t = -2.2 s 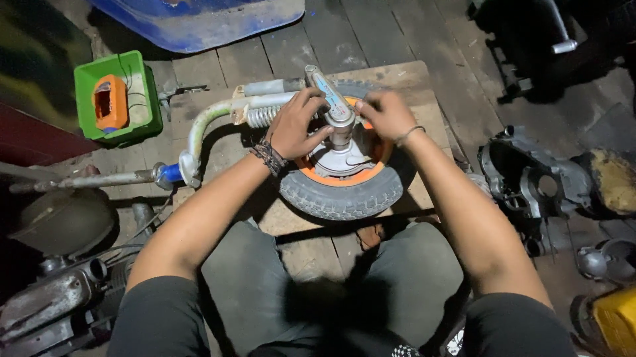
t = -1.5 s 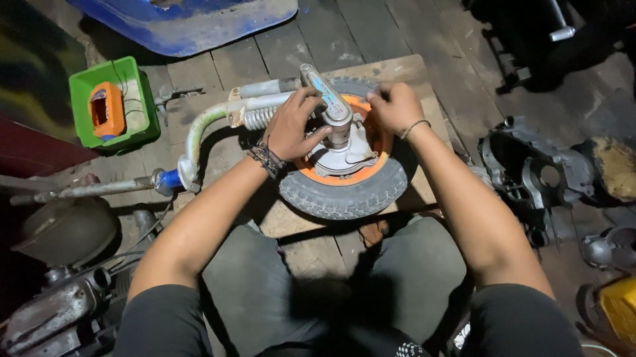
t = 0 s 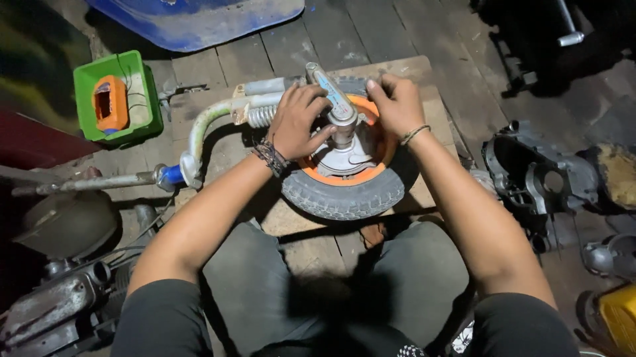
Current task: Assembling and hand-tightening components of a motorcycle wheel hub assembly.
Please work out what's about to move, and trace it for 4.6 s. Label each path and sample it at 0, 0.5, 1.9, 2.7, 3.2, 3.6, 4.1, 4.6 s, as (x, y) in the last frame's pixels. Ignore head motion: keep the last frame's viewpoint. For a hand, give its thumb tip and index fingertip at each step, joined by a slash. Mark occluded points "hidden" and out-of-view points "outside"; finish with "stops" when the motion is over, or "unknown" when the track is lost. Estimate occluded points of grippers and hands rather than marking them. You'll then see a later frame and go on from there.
small metal wrench: (365, 86) (363, 85) (360, 104) (363, 90) (364, 86) (357, 99) (361, 86) (365, 85)
right hand: (371, 84)/(372, 95) (368, 85)/(371, 100) (367, 105)/(373, 114) (367, 93)/(371, 104) (371, 87)/(375, 98) (361, 99)/(366, 113) (368, 86)/(369, 96) (370, 86)/(372, 97)

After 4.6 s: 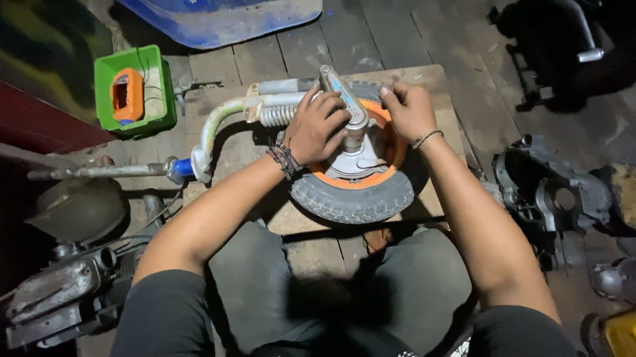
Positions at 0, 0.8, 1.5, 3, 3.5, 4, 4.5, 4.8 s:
small metal wrench: (379, 90) (377, 91) (370, 100) (377, 93) (372, 97) (366, 102) (375, 85) (373, 90)
right hand: (384, 92)/(385, 103) (379, 93)/(385, 105) (377, 103)/(379, 116) (382, 96)/(389, 107) (376, 99)/(384, 102) (370, 102)/(375, 114) (380, 85)/(383, 98) (377, 91)/(381, 105)

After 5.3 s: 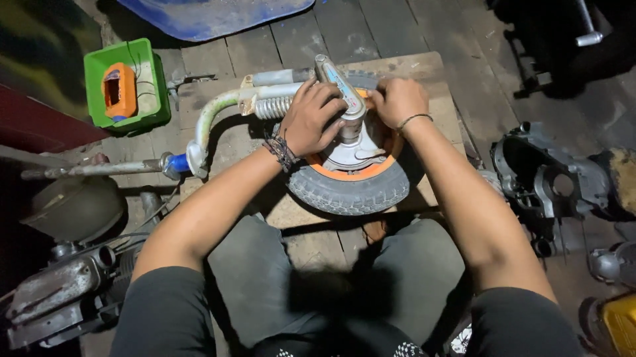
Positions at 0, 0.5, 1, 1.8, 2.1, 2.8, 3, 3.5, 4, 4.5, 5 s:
small metal wrench: (368, 91) (360, 91) (371, 78) (382, 86) (411, 84) (358, 62) (343, 59) (344, 67) (357, 70) (363, 70) (357, 87)
left hand: (344, 119)/(345, 107) (345, 119)/(345, 107) (346, 120)/(345, 107) (344, 120)/(344, 104) (323, 98)/(315, 76) (319, 100)/(314, 80) (325, 105)/(326, 76) (323, 102)/(329, 77) (323, 106)/(330, 77) (322, 106)/(330, 75) (325, 107)/(331, 81)
right hand: (373, 90)/(381, 102) (366, 91)/(371, 101) (376, 81)/(380, 94) (383, 90)/(389, 93) (415, 73)/(423, 95) (359, 59)/(365, 61) (345, 56)/(344, 54) (346, 67)/(346, 65) (360, 68)/(360, 68) (370, 68)/(365, 68) (357, 92)/(354, 88)

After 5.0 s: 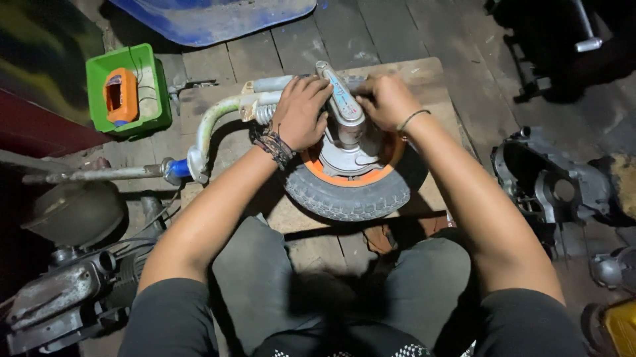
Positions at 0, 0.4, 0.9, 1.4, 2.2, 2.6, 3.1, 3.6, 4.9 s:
small metal wrench: (357, 94) (385, 92) (378, 99) (377, 97) (391, 95) (376, 101) (394, 91) (394, 84) (364, 95)
left hand: (326, 113)/(331, 88) (326, 116)/(330, 88) (324, 117)/(331, 89) (325, 116)/(331, 89) (320, 111)/(326, 87) (323, 113)/(330, 91) (329, 115)/(335, 95) (336, 122)/(341, 109) (339, 114)/(330, 91)
right hand: (358, 99)/(355, 95) (389, 96)/(391, 98) (383, 104)/(383, 102) (379, 100)/(381, 101) (392, 99)/(399, 107) (379, 99)/(388, 109) (396, 92)/(401, 93) (393, 86)/(399, 90) (366, 102)/(368, 105)

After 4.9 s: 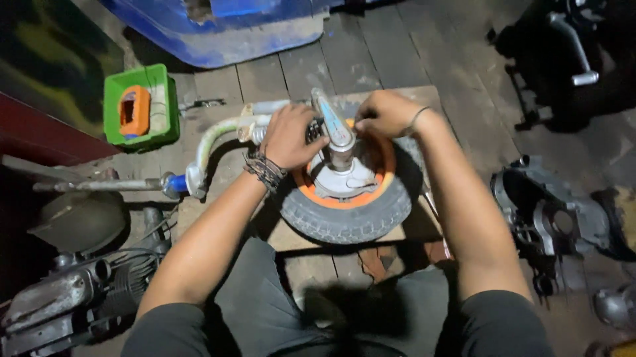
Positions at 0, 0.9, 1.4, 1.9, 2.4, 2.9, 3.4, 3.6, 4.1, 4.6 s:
small metal wrench: (357, 120) (369, 110) (360, 113) (375, 119) (392, 111) (382, 105) (362, 105) (353, 73) (326, 88) (353, 119)
left hand: (330, 138)/(323, 115) (338, 143)/(326, 126) (334, 143)/(323, 125) (315, 127)/(305, 112) (315, 127)/(306, 115) (324, 138)/(317, 120) (330, 139)/(329, 127) (334, 138)/(325, 123) stops
right hand: (358, 127)/(361, 130) (369, 112)/(369, 114) (364, 112)/(362, 113) (376, 128)/(375, 128) (390, 116)/(397, 113) (377, 109)/(383, 111) (362, 114)/(363, 111) (346, 81)/(359, 82) (330, 81)/(351, 88) (353, 122)/(370, 128)

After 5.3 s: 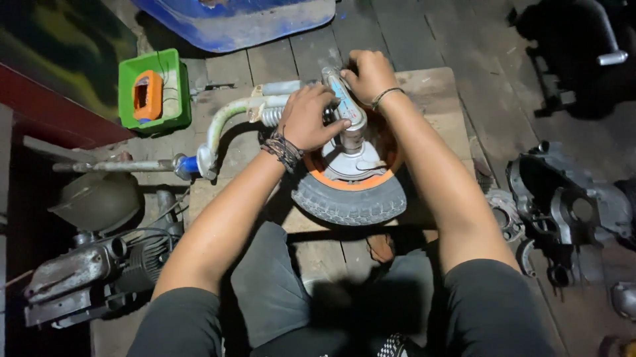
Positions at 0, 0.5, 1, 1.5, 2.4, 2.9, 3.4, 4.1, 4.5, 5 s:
small metal wrench: (343, 70) (348, 71) (383, 109) (356, 70) (388, 126) (352, 60) (342, 72) (346, 70) (343, 69) (347, 83)
right hand: (343, 70)/(358, 74) (348, 71)/(362, 75) (383, 121)/(394, 122) (358, 67)/(363, 74) (396, 131)/(395, 133) (357, 61)/(355, 62) (342, 75)/(346, 71) (347, 76)/(349, 71) (348, 75)/(349, 66) (353, 89)/(353, 85)

